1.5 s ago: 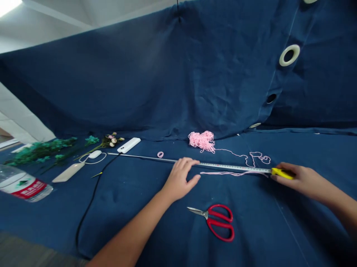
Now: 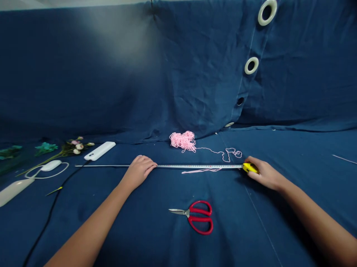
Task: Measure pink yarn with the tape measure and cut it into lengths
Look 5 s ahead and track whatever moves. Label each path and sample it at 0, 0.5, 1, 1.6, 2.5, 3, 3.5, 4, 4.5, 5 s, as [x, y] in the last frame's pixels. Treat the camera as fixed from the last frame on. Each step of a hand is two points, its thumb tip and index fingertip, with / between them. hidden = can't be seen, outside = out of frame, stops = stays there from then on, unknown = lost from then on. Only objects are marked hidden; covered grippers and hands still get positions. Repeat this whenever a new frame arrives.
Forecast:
yellow tape measure: [250, 168] [238, 173] [233, 175] [228, 175] [221, 180] [221, 181] [229, 175] [230, 172] [227, 178] [214, 178]
black cable with yellow tag: [57, 195] [57, 195] [57, 195] [57, 195] [65, 195] [60, 185] [66, 184] [44, 188] [46, 197] [46, 197]
left hand: [156, 166]/[157, 167] [162, 169]/[163, 169] [159, 166]/[164, 166] [120, 161]/[118, 141] [86, 180]/[86, 183] [81, 171]/[81, 173] [79, 173]/[78, 175] [67, 175]/[59, 174] [208, 186]/[207, 169] [199, 181]/[199, 170]
right hand: [249, 172]/[245, 167] [234, 178]/[234, 174] [227, 180]/[230, 176] [227, 173]/[227, 177] [217, 180]/[219, 179] [217, 181]/[219, 180] [227, 173]/[226, 175] [224, 173]/[225, 170] [221, 182]/[219, 172] [210, 183]/[207, 172]

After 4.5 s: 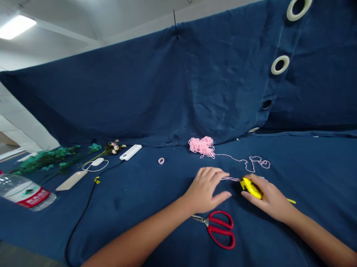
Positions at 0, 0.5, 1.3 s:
yellow tape measure: [252, 188] [235, 187] [232, 190]
left hand: [229, 194]/[228, 176] [218, 187]/[218, 176] [218, 185]/[213, 185]
right hand: [243, 192]/[241, 180] [230, 191]/[228, 179] [234, 200]/[227, 187]

